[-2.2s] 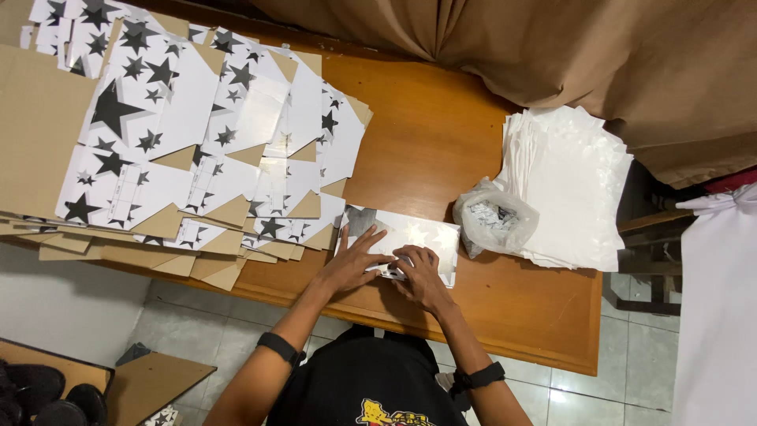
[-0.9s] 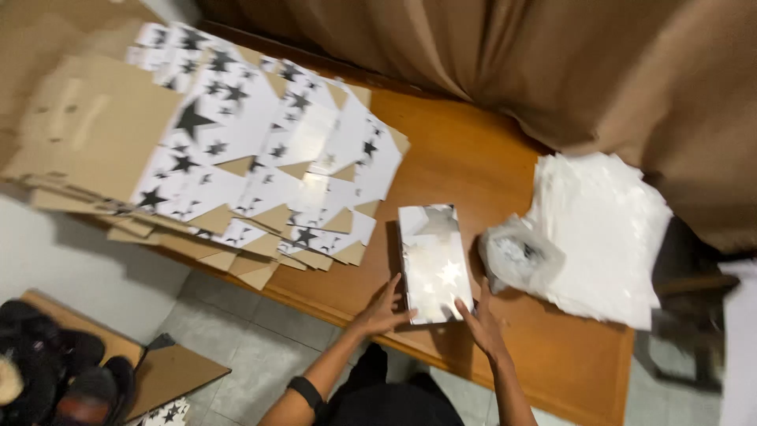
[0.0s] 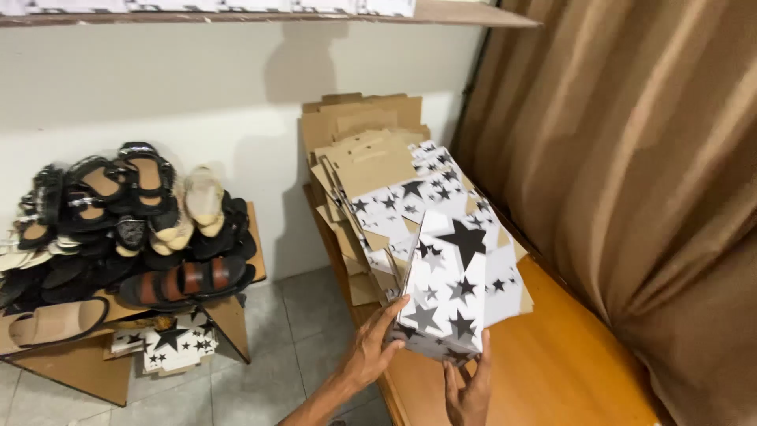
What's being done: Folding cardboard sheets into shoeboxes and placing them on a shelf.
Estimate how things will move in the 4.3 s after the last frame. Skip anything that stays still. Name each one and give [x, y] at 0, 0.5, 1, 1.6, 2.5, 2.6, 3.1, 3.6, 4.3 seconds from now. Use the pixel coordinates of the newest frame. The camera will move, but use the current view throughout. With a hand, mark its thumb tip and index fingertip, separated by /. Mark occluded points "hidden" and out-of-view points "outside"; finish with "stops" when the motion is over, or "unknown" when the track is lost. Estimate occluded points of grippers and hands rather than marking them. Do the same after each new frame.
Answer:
star-patterned shoebox: [445, 284] [418, 110] [431, 5] outside outside outside hidden hidden hidden
star-patterned cardboard shoebox blank: [405, 199] [405, 199] [405, 199] [405, 199] [405, 199] [405, 199] [405, 199] [397, 159] [402, 147]
left hand: [405, 345]/[406, 298] [376, 181]/[364, 130] [388, 82]/[377, 34] outside outside [404, 6]/outside [360, 169]/[359, 157] [355, 188]/[357, 162] [370, 193]/[380, 166]
right hand: [449, 360]/[488, 333] [422, 201]/[463, 167] [428, 94]/[473, 65] outside outside outside [402, 176]/[404, 170] [365, 207]/[392, 193] [394, 183]/[398, 188]

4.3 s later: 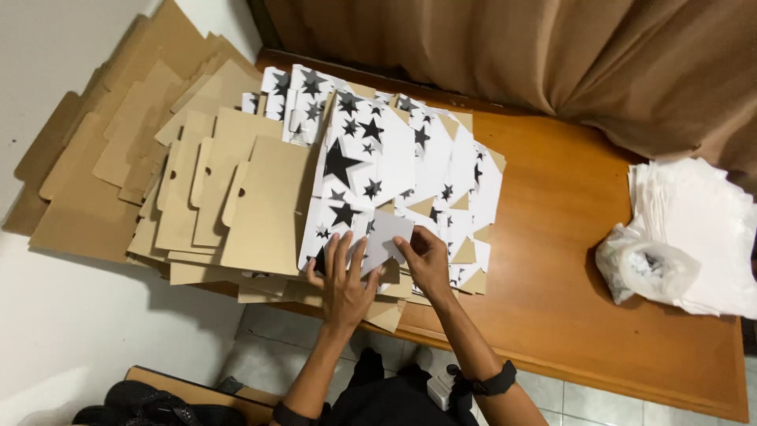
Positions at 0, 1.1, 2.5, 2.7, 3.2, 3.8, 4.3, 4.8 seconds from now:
star-patterned cardboard shoebox blank: [343, 183] [534, 284] [497, 285] [500, 284] stops
left hand: [385, 276]/[363, 240] [639, 388]/[599, 303] [545, 313]/[525, 260] [559, 330]/[533, 264] [573, 342]/[551, 267] [577, 358]/[560, 278] [562, 352]/[560, 282] [582, 300]/[569, 260]
right hand: [396, 240]/[397, 236] [691, 355]/[684, 360] [598, 274]/[603, 262] [584, 265]/[604, 244] [571, 259]/[594, 233] [572, 278]/[596, 251] [585, 290]/[591, 273] [599, 292]/[603, 278]

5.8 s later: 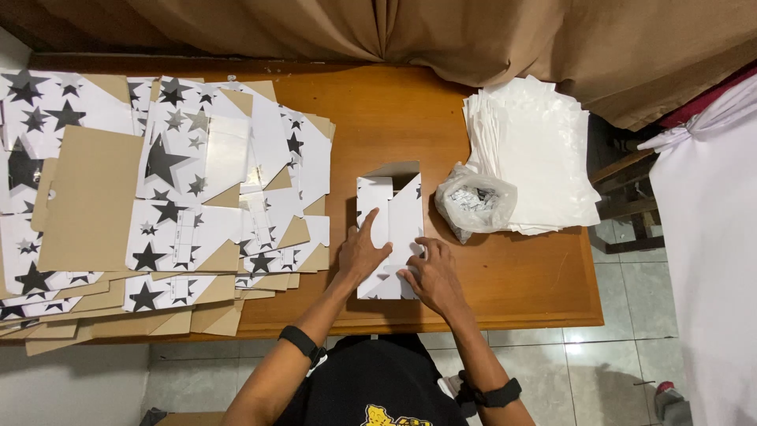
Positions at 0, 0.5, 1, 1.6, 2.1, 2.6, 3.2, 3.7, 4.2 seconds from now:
star-patterned cardboard shoebox blank: [389, 234] [390, 236] [390, 237] [387, 231] [384, 237] [378, 239] [379, 247] stops
right hand: [399, 274]/[408, 267] [403, 268]/[419, 261] [403, 270]/[420, 264] [395, 266]/[409, 255] [399, 256]/[421, 232] [408, 191]/[406, 158] [409, 227]/[392, 214] [394, 233]/[383, 213] [393, 233]/[416, 197]

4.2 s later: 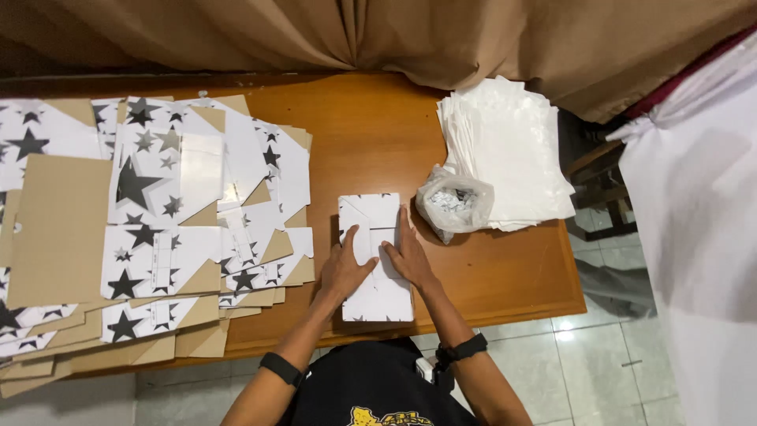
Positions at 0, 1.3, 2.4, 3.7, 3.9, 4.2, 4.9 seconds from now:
star-patterned cardboard shoebox blank: [375, 257] [368, 240] [373, 232] [385, 233] stops
left hand: [375, 261]/[354, 224] [330, 233]/[307, 205] [336, 267]/[314, 242] [455, 242]/[437, 216] [505, 241]/[490, 212] [536, 230]/[524, 215] [533, 223]/[523, 212]
right hand: [385, 241]/[406, 205] [401, 282]/[420, 233] [416, 276]/[436, 240] [493, 251]/[515, 226] [521, 244]/[537, 222] [546, 227]/[548, 212] [541, 218]/[537, 217]

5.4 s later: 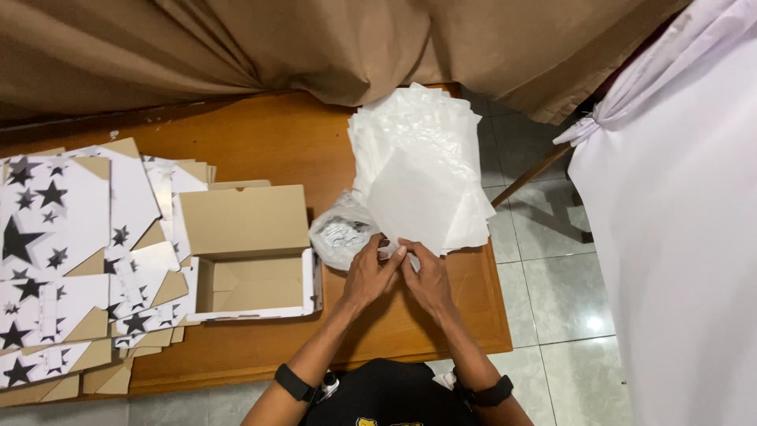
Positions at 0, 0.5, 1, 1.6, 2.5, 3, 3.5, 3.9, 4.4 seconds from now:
white tissue paper sheet: [423, 204] [334, 249] [275, 276] [272, 289] [262, 284] [288, 294] [295, 297] [281, 298] [269, 296]
left hand: [403, 250]/[385, 237] [281, 268]/[287, 264] [203, 286]/[205, 284] [198, 305]/[205, 300] [231, 303]/[229, 282] [252, 308]/[262, 277] [256, 318]/[265, 278] [281, 282]/[281, 268] [355, 251]/[355, 232]
right hand: [404, 254]/[402, 244] [295, 291]/[297, 276] [334, 281]/[360, 260] [338, 280]/[348, 277] [289, 286]/[275, 263] [315, 291]/[299, 267] [316, 291]/[308, 272] [304, 289]/[300, 270] [370, 236]/[370, 226]

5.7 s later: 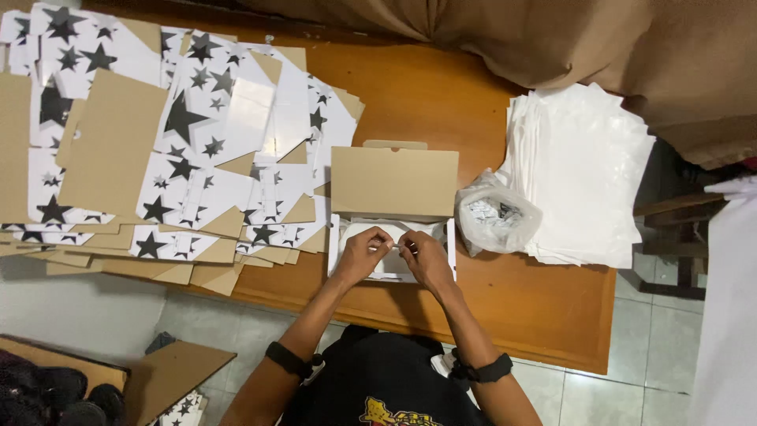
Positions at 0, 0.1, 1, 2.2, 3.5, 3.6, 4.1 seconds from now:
star-patterned cardboard shoebox blank: [393, 225] [393, 225] [395, 226] [390, 245] stops
small silica gel packet: [394, 246] [376, 241] [372, 245] hidden hidden hidden hidden
left hand: [391, 241]/[388, 241] [377, 243]/[374, 240] [333, 183]/[330, 181] [368, 282]/[367, 253] [370, 285]/[373, 267] stops
right hand: [403, 248]/[403, 243] [398, 249]/[396, 239] [457, 190]/[466, 185] [390, 288]/[410, 246] [390, 287]/[383, 274] stops

